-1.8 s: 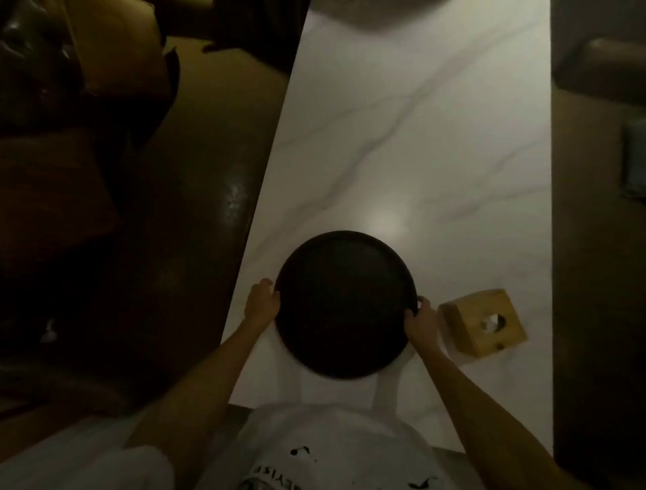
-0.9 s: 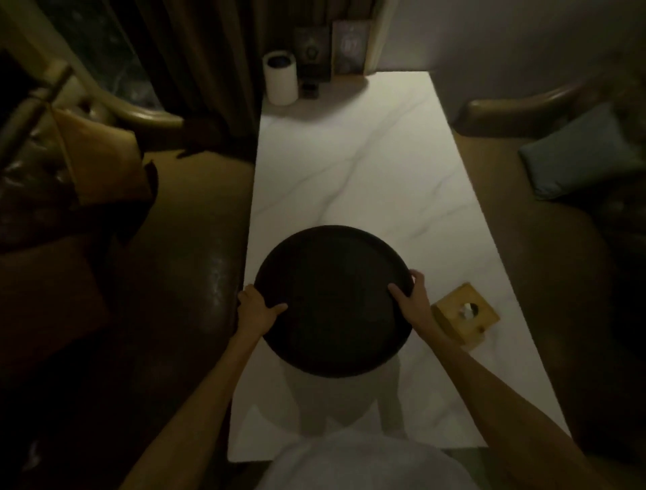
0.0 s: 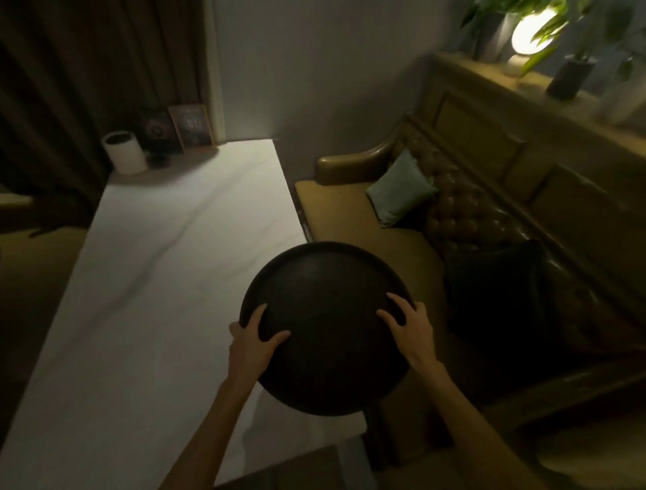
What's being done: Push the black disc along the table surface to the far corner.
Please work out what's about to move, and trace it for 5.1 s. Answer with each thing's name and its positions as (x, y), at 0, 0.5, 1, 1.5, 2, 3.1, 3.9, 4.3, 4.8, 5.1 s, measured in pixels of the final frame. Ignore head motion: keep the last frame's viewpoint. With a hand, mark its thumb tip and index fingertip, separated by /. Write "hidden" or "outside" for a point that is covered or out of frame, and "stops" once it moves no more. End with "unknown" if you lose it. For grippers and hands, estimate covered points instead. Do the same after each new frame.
round black tray: (327, 327) (279, 333) (217, 344) (230, 276) (219, 242) (214, 206) stops
left hand: (292, 331)/(265, 306) (242, 335)/(205, 330) (204, 327)/(167, 343) (218, 258)/(186, 267) (218, 208)/(190, 216) (210, 160)/(189, 168) (211, 169)/(192, 175) (209, 176)/(190, 184) (207, 175)/(190, 178) (223, 172)/(202, 178)
right hand: (380, 312)/(388, 295) (321, 280)/(320, 266) (245, 262)/(238, 256) (255, 209)/(250, 202) (240, 167)/(233, 164) (220, 132)/(215, 132) (217, 147)/(215, 149) (215, 153)/(212, 154) (218, 159)/(211, 154) (227, 161)/(222, 159)

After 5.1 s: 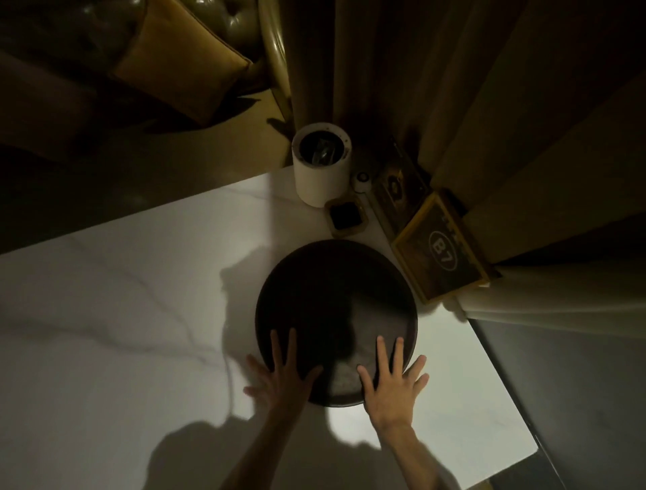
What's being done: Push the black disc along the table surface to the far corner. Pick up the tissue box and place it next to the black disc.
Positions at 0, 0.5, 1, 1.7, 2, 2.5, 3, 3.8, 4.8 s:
left hand: (324, 367)/(290, 330) (324, 367)/(294, 331) (317, 379)/(294, 337) (150, 370)/(151, 369) outside outside outside outside outside
right hand: (364, 366)/(386, 339) (366, 365)/(386, 338) (370, 367)/(387, 338) (269, 342)/(290, 352) outside outside outside outside outside/(309, 478)

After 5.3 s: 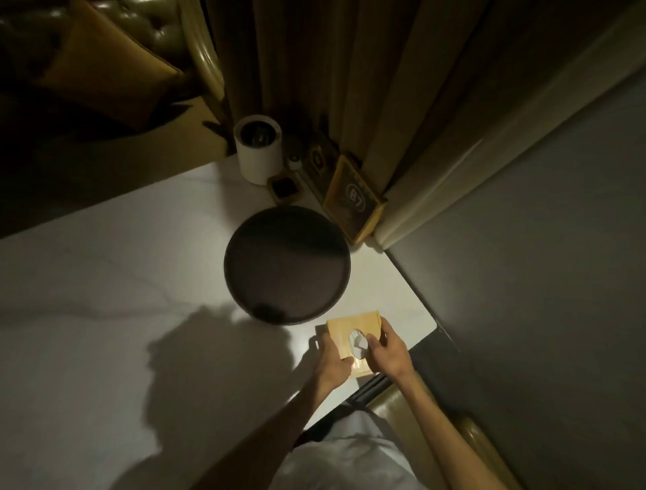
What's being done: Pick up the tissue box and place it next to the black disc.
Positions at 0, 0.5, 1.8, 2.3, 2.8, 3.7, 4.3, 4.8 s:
wooden tissue box: (355, 343) (383, 309) (387, 295) (388, 277) (389, 273) stops
left hand: (349, 359)/(324, 327) (378, 321)/(367, 331) (368, 319)/(377, 297) (366, 297)/(378, 278) (360, 303)/(373, 283) (364, 293)/(377, 280) (363, 298)/(376, 278) (363, 313)/(373, 279)
right hand: (368, 331)/(375, 317) (395, 304)/(392, 287) (378, 326)/(397, 304) (379, 305)/(412, 281) (379, 299)/(413, 275) (382, 299)/(413, 274) (402, 305)/(409, 279) (401, 302)/(411, 280)

